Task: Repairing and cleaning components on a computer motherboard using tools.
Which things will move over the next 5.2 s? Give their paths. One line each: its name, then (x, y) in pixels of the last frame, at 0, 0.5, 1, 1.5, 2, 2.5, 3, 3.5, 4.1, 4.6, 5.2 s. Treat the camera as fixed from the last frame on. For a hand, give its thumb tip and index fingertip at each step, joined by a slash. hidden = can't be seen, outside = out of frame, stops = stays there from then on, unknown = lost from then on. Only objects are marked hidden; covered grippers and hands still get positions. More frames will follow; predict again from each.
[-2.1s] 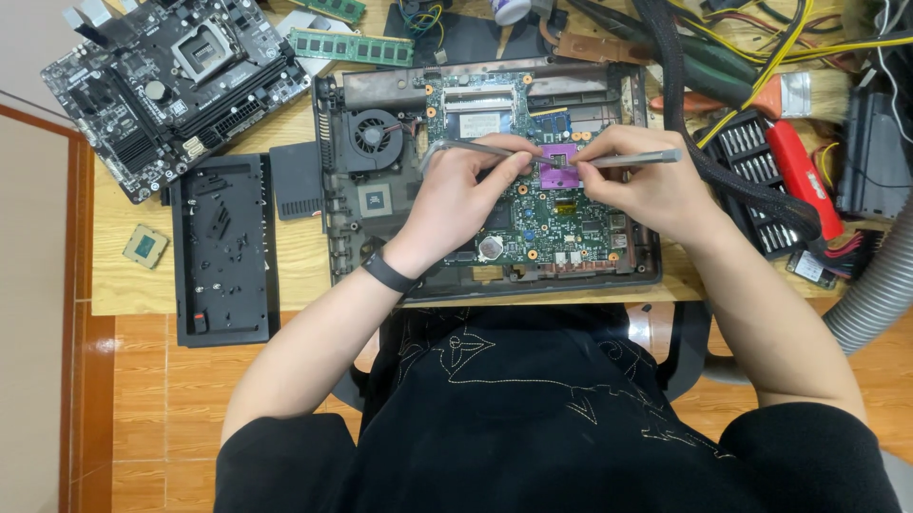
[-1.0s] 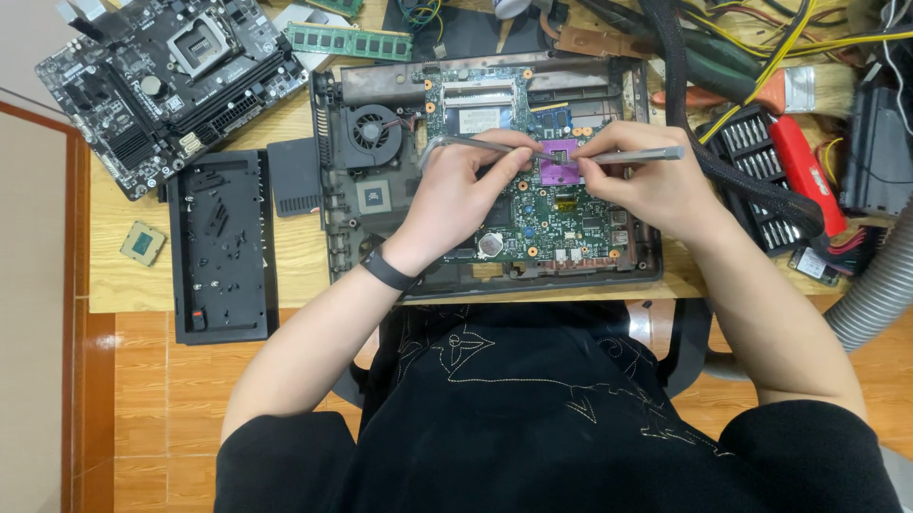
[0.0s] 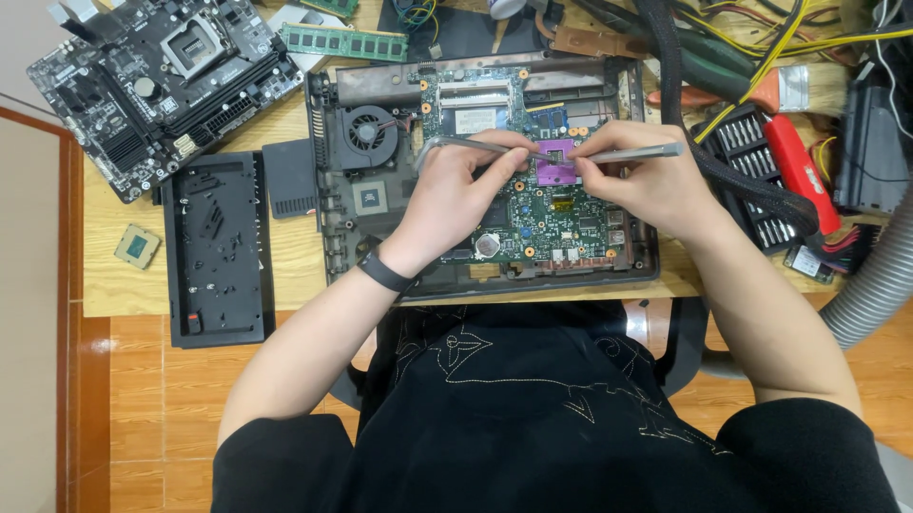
silver precision screwdriver: (625, 154) (629, 150) (625, 153) (626, 155) (622, 157) (625, 157) (626, 157) (623, 154) (629, 130) (621, 124) (622, 126)
right hand: (576, 166)/(577, 154) (583, 164)/(580, 147) (581, 164)/(576, 150) (583, 167)/(579, 150) (581, 168)/(580, 153) (584, 169)/(582, 154) (586, 169)/(582, 155) (580, 166)/(578, 152) (582, 151)/(580, 138) (574, 146)/(575, 139) (572, 152)/(578, 143)

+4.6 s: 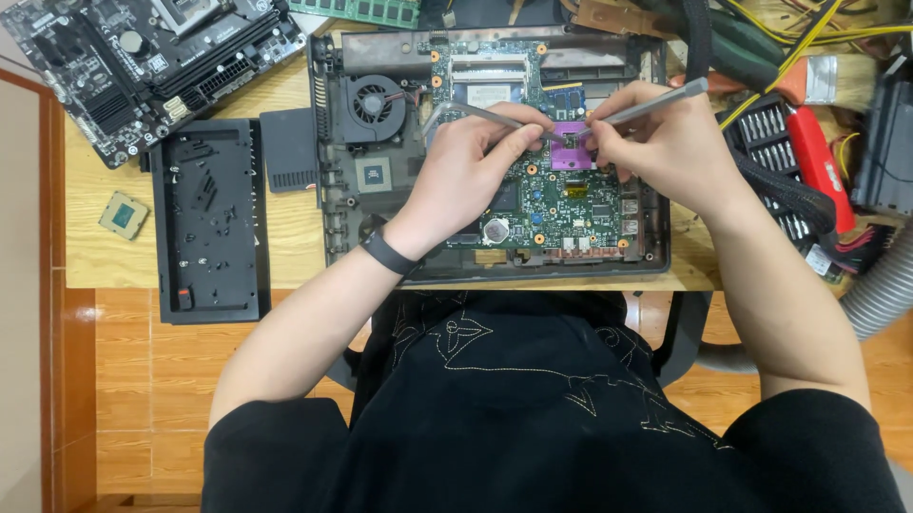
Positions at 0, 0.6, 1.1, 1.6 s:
thin metal tool with bent end: (489, 115) (490, 121) (490, 119) (545, 96)
left hand: (531, 130)/(543, 128) (532, 132)/(541, 133) (531, 131)/(537, 134) (540, 126)/(543, 64)
right hand: (592, 130)/(593, 123) (590, 136)/(597, 127) (599, 128)/(605, 124) (620, 132)/(657, 152)

